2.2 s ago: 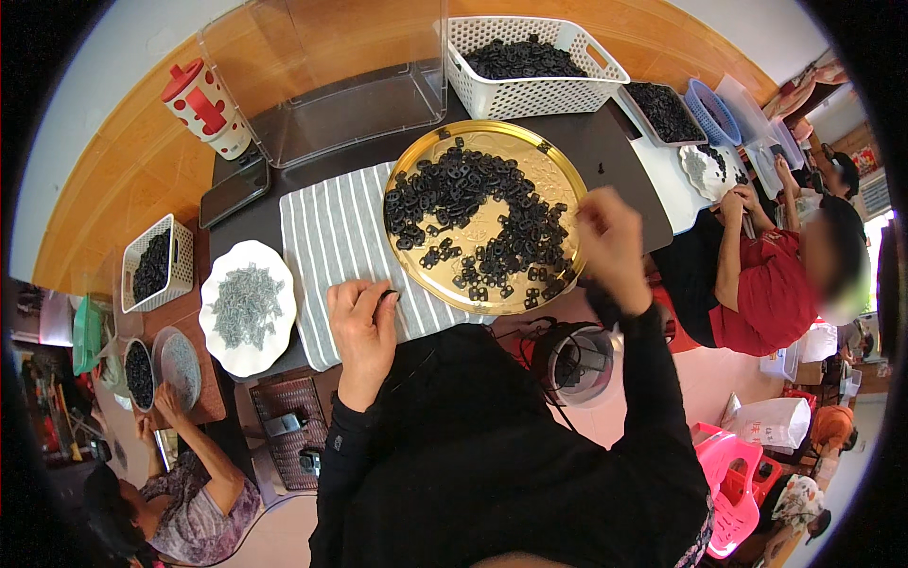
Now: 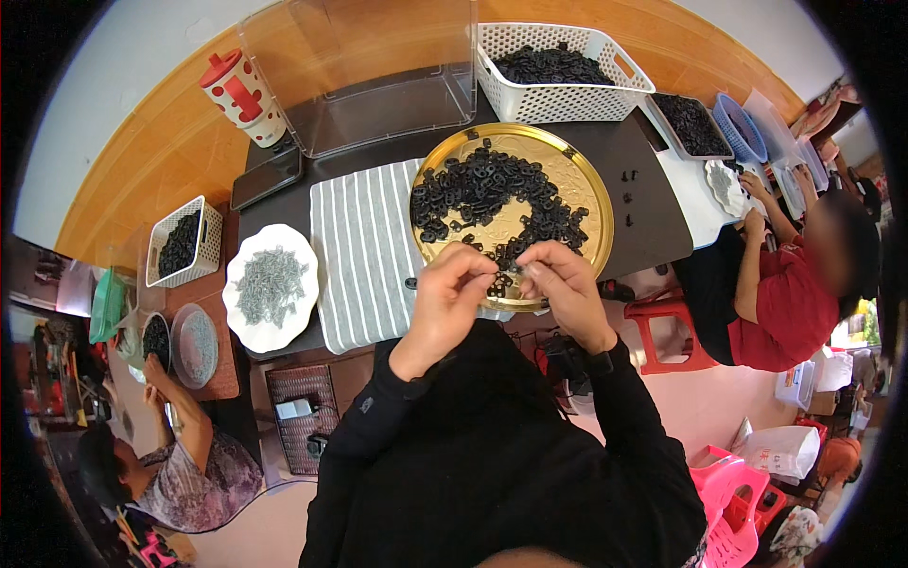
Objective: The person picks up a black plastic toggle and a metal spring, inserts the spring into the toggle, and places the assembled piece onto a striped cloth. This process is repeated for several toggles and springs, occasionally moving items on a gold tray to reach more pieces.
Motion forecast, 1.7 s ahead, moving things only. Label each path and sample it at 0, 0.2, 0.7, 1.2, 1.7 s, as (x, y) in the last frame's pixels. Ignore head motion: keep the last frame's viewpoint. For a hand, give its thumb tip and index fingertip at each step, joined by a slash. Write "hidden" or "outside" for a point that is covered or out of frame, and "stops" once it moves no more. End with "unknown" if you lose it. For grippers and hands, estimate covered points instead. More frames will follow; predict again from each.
black plastic toggle: (518, 270) (477, 296) (445, 310) (444, 318) (442, 323)
small metal spring: (499, 274) (470, 301) hidden hidden hidden
left hand: (489, 281)/(493, 275) (461, 300)/(468, 285) (433, 309)/(435, 284) (433, 315)/(432, 292) (432, 323)/(429, 301)
right hand: (532, 267)/(521, 261) (489, 285)/(482, 280) (451, 298)/(446, 300) stops

